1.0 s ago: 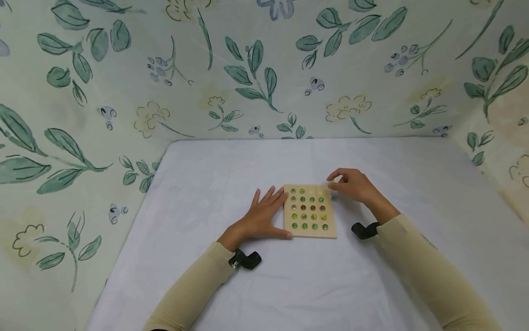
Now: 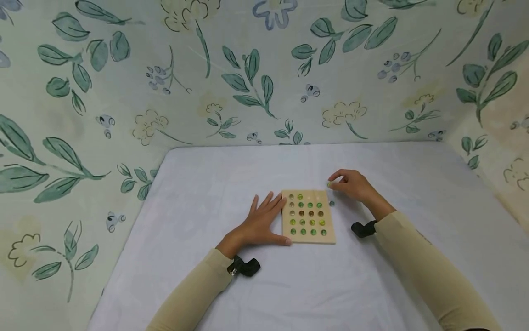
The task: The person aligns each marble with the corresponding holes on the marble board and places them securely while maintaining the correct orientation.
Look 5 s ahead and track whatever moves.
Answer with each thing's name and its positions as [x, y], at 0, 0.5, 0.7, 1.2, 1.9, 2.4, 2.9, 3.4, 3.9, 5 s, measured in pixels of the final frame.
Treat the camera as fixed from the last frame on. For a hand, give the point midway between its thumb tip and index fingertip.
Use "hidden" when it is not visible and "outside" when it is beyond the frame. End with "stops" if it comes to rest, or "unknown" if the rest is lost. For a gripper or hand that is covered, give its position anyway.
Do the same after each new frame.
yellow-green glass marble: [329, 184] [331, 186] [330, 185] [331, 186] [330, 186] [329, 186] [330, 185] [325, 187] [319, 189] [310, 193]
right hand: [335, 183] [335, 184] [335, 185] [336, 186] [336, 187] [335, 186] [335, 186] [331, 187] [325, 189] [316, 194]

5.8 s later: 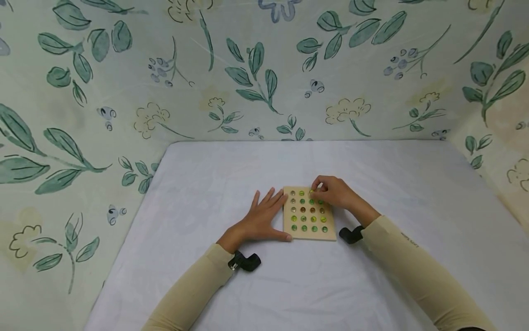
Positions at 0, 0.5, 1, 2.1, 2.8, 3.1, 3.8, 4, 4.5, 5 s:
right hand: [316, 193] [315, 193] [316, 193] [319, 190] [331, 190] [336, 191] [340, 195] [340, 197] [339, 200] [339, 202]

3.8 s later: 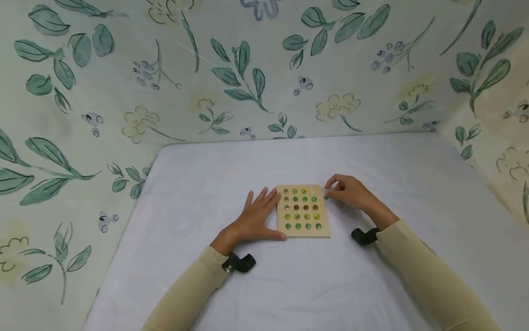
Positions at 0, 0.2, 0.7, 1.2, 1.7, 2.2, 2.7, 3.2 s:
blue glass marble: [326, 196] [326, 196] [327, 196] [326, 196] [326, 195] [324, 192] [317, 189] hidden

